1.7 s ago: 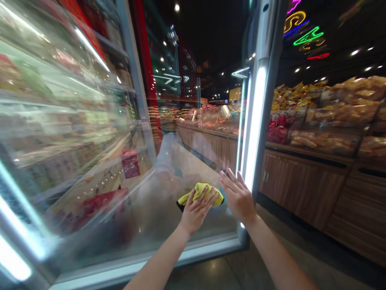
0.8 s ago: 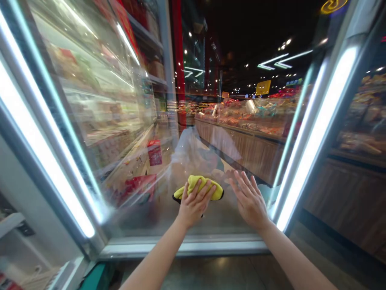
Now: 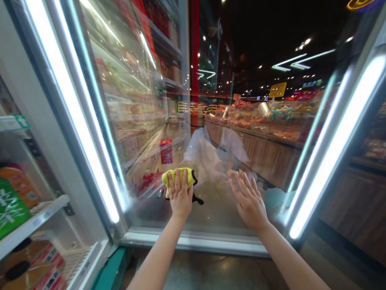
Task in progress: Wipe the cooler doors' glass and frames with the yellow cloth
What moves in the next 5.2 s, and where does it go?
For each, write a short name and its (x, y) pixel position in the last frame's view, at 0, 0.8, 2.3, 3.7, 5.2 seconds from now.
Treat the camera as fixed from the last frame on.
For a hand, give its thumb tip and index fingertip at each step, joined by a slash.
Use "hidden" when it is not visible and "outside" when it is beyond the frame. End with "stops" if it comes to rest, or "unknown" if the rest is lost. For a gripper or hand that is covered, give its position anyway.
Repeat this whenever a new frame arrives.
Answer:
yellow cloth with black trim: (179, 180) (184, 184) (133, 192) (134, 213) (181, 208)
left hand: (192, 187)/(189, 173) (191, 191)/(190, 178) (142, 193)/(127, 187) (140, 207)/(126, 206) (186, 218)/(190, 206)
right hand: (241, 194)/(230, 180) (222, 197)/(208, 185) (177, 195)/(164, 189) (172, 208)/(160, 200) (227, 225)/(212, 216)

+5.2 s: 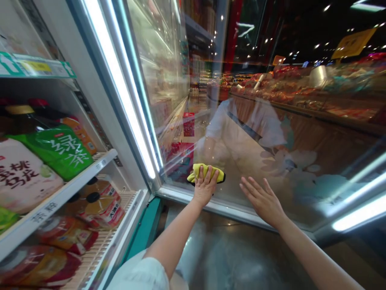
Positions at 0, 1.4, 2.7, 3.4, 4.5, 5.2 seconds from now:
yellow cloth with black trim: (206, 174) (223, 170) (250, 181) (270, 175) (309, 182) (315, 187)
left hand: (211, 184)/(215, 174) (225, 181)/(235, 174) (250, 189)/(267, 190) (274, 185)/(296, 184) (311, 195)/(334, 196) (321, 202)/(339, 203)
right hand: (255, 197)/(240, 187) (264, 200)/(251, 190) (304, 211)/(286, 196) (331, 216)/(312, 199) (347, 222)/(335, 213) (355, 224)/(345, 219)

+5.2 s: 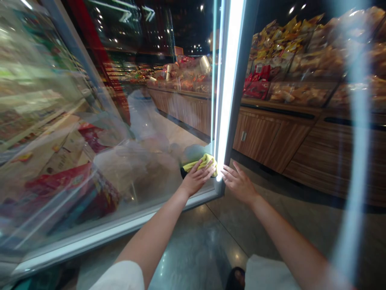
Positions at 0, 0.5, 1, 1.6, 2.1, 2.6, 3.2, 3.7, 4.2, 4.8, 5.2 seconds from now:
yellow cloth with black trim: (200, 166) (203, 161) (219, 163) (206, 159) (198, 172) (188, 175) (167, 194) (155, 204) (133, 211) (90, 224) (66, 231)
left hand: (206, 175)/(215, 170) (210, 172)/(220, 167) (222, 175)/(232, 171) (209, 170)/(220, 160) (200, 185)/(211, 178) (190, 187)/(202, 179) (167, 200)/(181, 194) (154, 213)/(168, 206) (127, 223)/(144, 214) (90, 238)/(109, 223) (71, 242)/(86, 226)
right hand: (224, 181)/(221, 180) (236, 174)/(228, 170) (241, 175)/(237, 175) (238, 176)/(233, 176) (230, 181)/(226, 181) (218, 189)/(215, 189) (205, 196)/(202, 196) (182, 199)/(178, 200) (163, 217)/(160, 218) (129, 234)/(123, 234) (119, 233)/(110, 232)

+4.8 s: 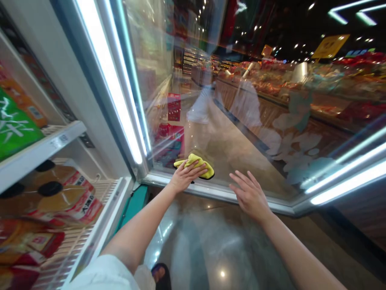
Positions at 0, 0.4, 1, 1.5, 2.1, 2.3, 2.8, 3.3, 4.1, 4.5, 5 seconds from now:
yellow cloth with black trim: (195, 167) (182, 163) (190, 162) (178, 160) (153, 147) (149, 132) (155, 156) (177, 146) (154, 168) (155, 173) (187, 180)
left hand: (193, 176)/(207, 173) (182, 172)/(194, 166) (193, 169)/(202, 161) (184, 168)/(185, 155) (167, 145)/(148, 136) (166, 137)/(147, 124) (168, 155)/(148, 151) (189, 159)/(191, 147) (161, 167)/(149, 163) (161, 172)/(149, 170) (194, 180)/(185, 177)
right hand: (235, 191)/(228, 188) (229, 186)/(220, 181) (233, 178)/(223, 172) (226, 181)/(216, 175) (220, 177)/(209, 171) (219, 175)/(209, 170) (222, 179)/(212, 174) (223, 179)/(213, 174) (222, 184)/(212, 179) (214, 188)/(205, 184) (226, 197)/(217, 191)

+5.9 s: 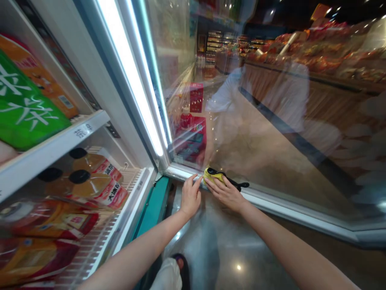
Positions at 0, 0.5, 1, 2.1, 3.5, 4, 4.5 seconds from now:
yellow cloth with black trim: (215, 178) (217, 184) (202, 178) (267, 202) (367, 220) (346, 210) (356, 208)
left hand: (195, 191)/(203, 176) (186, 196)/(193, 179) (185, 197)/(189, 179) (237, 209)/(252, 200) (286, 217)/(307, 209) (282, 214)/(306, 208) (279, 212)/(306, 204)
right hand: (215, 191)/(205, 186) (217, 195)/(209, 191) (198, 191)/(191, 183) (262, 211)/(253, 203) (357, 228)/(347, 211) (333, 216)/(338, 201) (341, 213)/(360, 201)

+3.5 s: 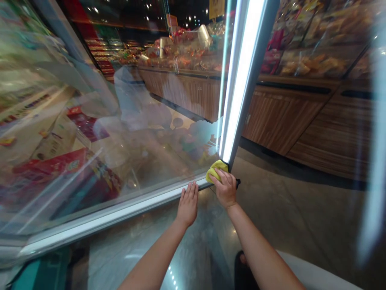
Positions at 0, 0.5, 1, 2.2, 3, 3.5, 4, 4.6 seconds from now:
yellow cloth with black trim: (218, 172) (212, 171) (213, 167) (205, 170) (191, 176) (187, 176) (171, 180) (164, 174)
left hand: (191, 201)/(199, 185) (183, 203)/(193, 186) (177, 205)/(184, 188) (173, 198)/(178, 182) (161, 201)/(164, 184) (152, 206)/(159, 188) (121, 213)/(138, 195) (110, 218)/(120, 201)
right hand: (217, 180)/(208, 174) (209, 180)/(206, 168) (210, 175)/(212, 161) (202, 175)/(196, 167) (189, 180)/(182, 173) (184, 183)/(175, 178) (170, 187)/(158, 182) (162, 185)/(148, 184)

